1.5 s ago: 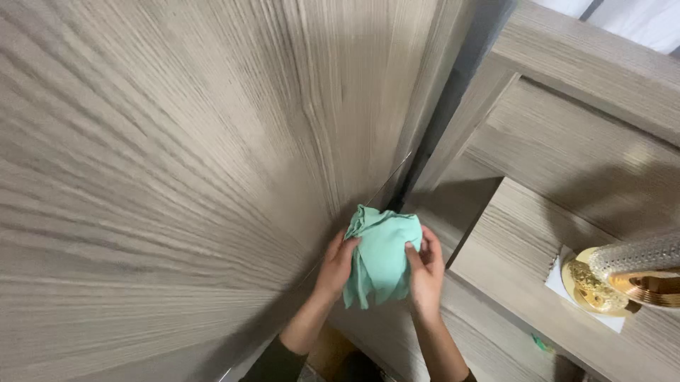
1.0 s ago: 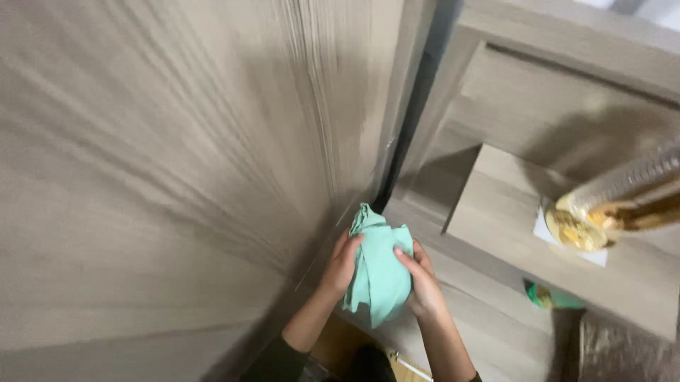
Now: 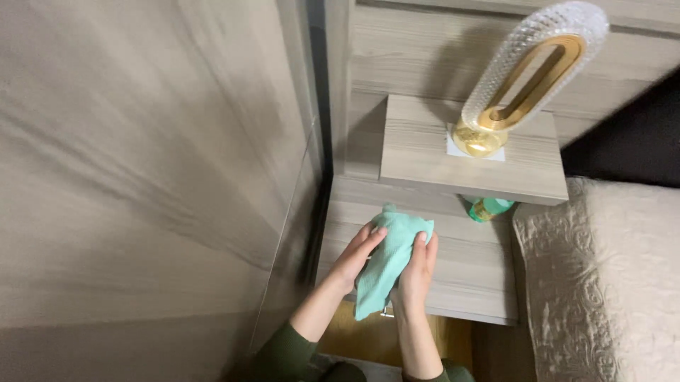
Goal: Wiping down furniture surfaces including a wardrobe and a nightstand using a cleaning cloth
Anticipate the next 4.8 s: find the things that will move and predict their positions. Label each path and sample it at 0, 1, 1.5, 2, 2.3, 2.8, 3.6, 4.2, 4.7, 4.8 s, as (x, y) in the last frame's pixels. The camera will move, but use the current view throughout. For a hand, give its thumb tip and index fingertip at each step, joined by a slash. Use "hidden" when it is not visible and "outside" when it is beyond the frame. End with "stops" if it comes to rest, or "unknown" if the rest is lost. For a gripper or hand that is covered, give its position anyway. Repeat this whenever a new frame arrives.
mint green cleaning cloth: (390, 255) (510, 285) (625, 277) outside outside outside outside outside outside outside
left hand: (387, 223)/(380, 215) (499, 229)/(489, 225) (658, 207)/(634, 236) outside outside outside outside outside outside outside
right hand: (426, 235)/(416, 232) (544, 265)/(527, 237) (623, 256)/(582, 240) outside outside outside outside outside outside outside

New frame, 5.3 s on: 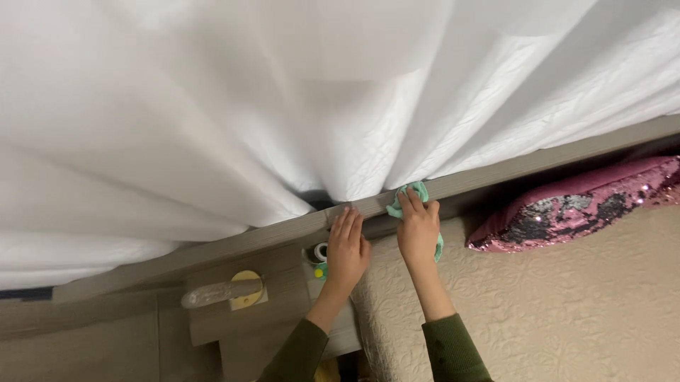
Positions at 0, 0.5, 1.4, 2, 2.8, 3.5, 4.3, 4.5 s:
mint green cleaning cloth: (414, 211) (359, 225) (263, 267) (204, 267) (126, 296) (66, 327) (55, 343) (47, 350)
left hand: (360, 236)/(362, 215) (336, 253)/(337, 242) (260, 264)/(262, 257) (188, 260)/(193, 249) (110, 298)/(119, 284) (36, 344)/(47, 325) (44, 380)/(48, 356) (34, 380)/(29, 363)
right hand: (409, 221)/(401, 196) (355, 239)/(347, 212) (267, 248)/(275, 230) (221, 250)/(234, 245) (141, 284)/(150, 259) (90, 309)/(85, 289) (64, 321)/(81, 297) (54, 322)/(62, 310)

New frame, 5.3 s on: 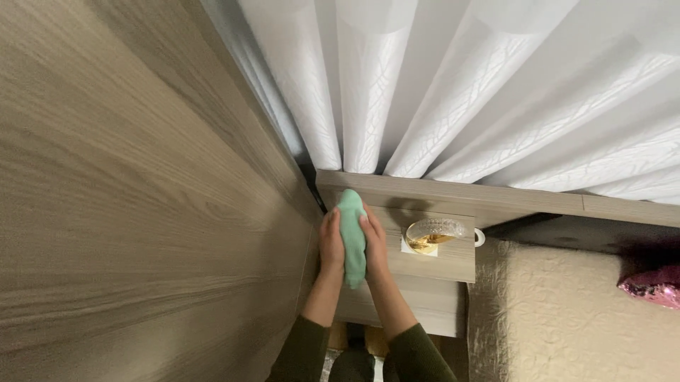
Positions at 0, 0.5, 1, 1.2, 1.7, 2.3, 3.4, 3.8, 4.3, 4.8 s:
mint green cleaning cloth: (352, 236) (387, 200) (357, 187) (337, 185) (331, 188) (380, 212) (495, 217) (539, 215) (609, 223) outside
left hand: (334, 207)/(342, 209) (352, 205)/(344, 188) (310, 206)/(302, 191) (304, 208)/(297, 192) (320, 203)/(323, 193) (372, 202)/(374, 198) (505, 227)/(493, 214) (540, 229)/(538, 230) (628, 221)/(629, 219) outside
right hand: (360, 214)/(360, 202) (382, 202)/(391, 181) (347, 195)/(347, 174) (327, 193)/(325, 172) (327, 189)/(322, 178) (375, 182)/(371, 185) (492, 203)/(480, 190) (542, 208)/(528, 192) (611, 216)/(599, 201) outside

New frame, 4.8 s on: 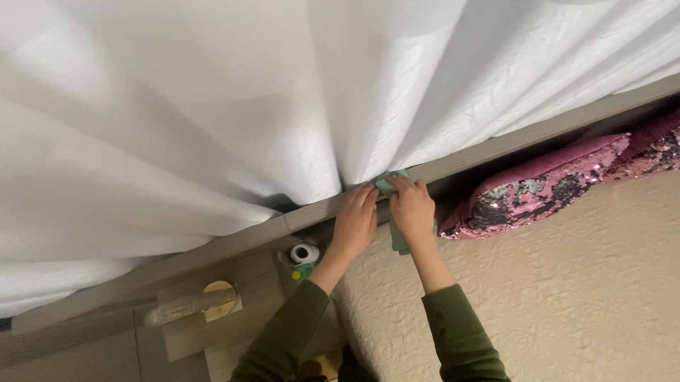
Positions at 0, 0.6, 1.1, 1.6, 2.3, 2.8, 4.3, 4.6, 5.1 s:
mint green cleaning cloth: (395, 202) (435, 200) (438, 198) (400, 204) (405, 210) (426, 202) (369, 218) (400, 205) (368, 211)
left hand: (374, 204)/(377, 189) (398, 195)/(399, 173) (395, 192)/(404, 172) (355, 231)/(368, 219) (350, 231)/(363, 216) (350, 230)/(364, 214) (341, 242)/(348, 231) (326, 252)/(334, 241) (311, 267)/(320, 253)
right hand: (399, 196)/(387, 179) (443, 197)/(457, 178) (445, 198)/(463, 187) (379, 217)/(394, 198) (406, 208)/(430, 199) (432, 198)/(453, 194) (375, 216)/(395, 210) (399, 205)/(419, 197) (353, 224)/(360, 211)

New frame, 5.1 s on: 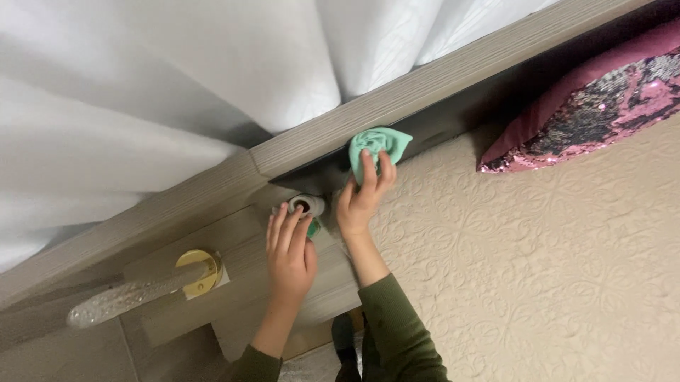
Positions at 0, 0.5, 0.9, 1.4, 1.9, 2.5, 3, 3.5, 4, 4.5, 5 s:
mint green cleaning cloth: (376, 151) (326, 181) (329, 196) (348, 181) (419, 152) (349, 186) (385, 168) (341, 194) (353, 192) (405, 169) (464, 148)
left hand: (300, 236)/(311, 217) (285, 263)/(296, 246) (286, 275)/(297, 259) (296, 271)/(306, 256) (312, 261)/(321, 245) (310, 270)/(314, 254) (315, 270)/(318, 254) (307, 277)/(308, 261) (307, 278)/(308, 264) (334, 262)/(337, 247) (353, 250)/(356, 234)
right hand: (357, 172)/(364, 152) (311, 199)/(295, 190) (304, 212)/(299, 211) (342, 191)/(331, 190) (419, 163)/(417, 148) (349, 195)/(341, 191) (391, 177)/(383, 168) (320, 207)/(307, 205) (335, 210)/(331, 209) (386, 186)/(382, 186) (435, 165)/(431, 162)

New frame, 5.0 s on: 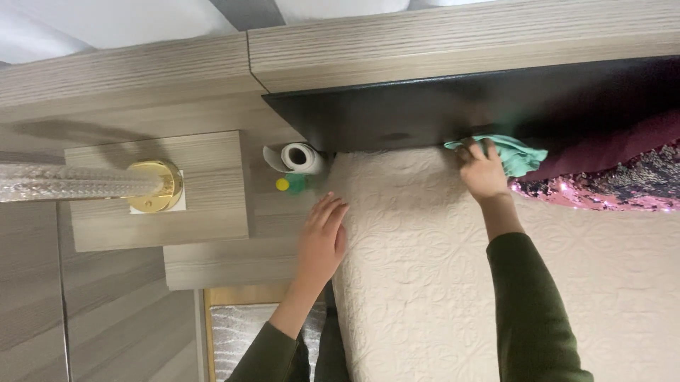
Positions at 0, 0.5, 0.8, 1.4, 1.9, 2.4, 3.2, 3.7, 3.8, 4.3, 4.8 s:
mint green cleaning cloth: (504, 154) (465, 170) (423, 184) (305, 249) (220, 279) (175, 240) (174, 220) (165, 237) (173, 241) (179, 297) (231, 350)
gold and crystal oval lamp: (74, 183) (74, 183) (74, 183) (74, 183) (74, 183) (74, 183) (101, 179) (92, 195) (104, 200) (127, 251) (199, 310)
white paper napkin: (157, 193) (157, 193) (157, 193) (157, 193) (157, 193) (157, 193) (153, 194) (166, 204) (175, 209) (168, 236) (211, 280)
left hand: (339, 222)/(350, 206) (354, 222)/(364, 206) (345, 233)/(356, 216) (267, 263)/(274, 240) (135, 259)/(134, 242) (129, 215)/(122, 199) (149, 207)/(147, 203) (156, 212)/(158, 211) (166, 216)/(165, 214) (160, 243)/(158, 240) (199, 283)/(197, 281)
right hand: (463, 162)/(459, 157) (456, 179)/(444, 166) (432, 202)/(411, 185) (316, 247)/(305, 219) (229, 235)/(225, 245) (145, 206)/(154, 155) (130, 193)/(176, 184) (119, 205)/(169, 193) (134, 211)/(178, 200) (153, 265)/(187, 247) (219, 318)/(239, 293)

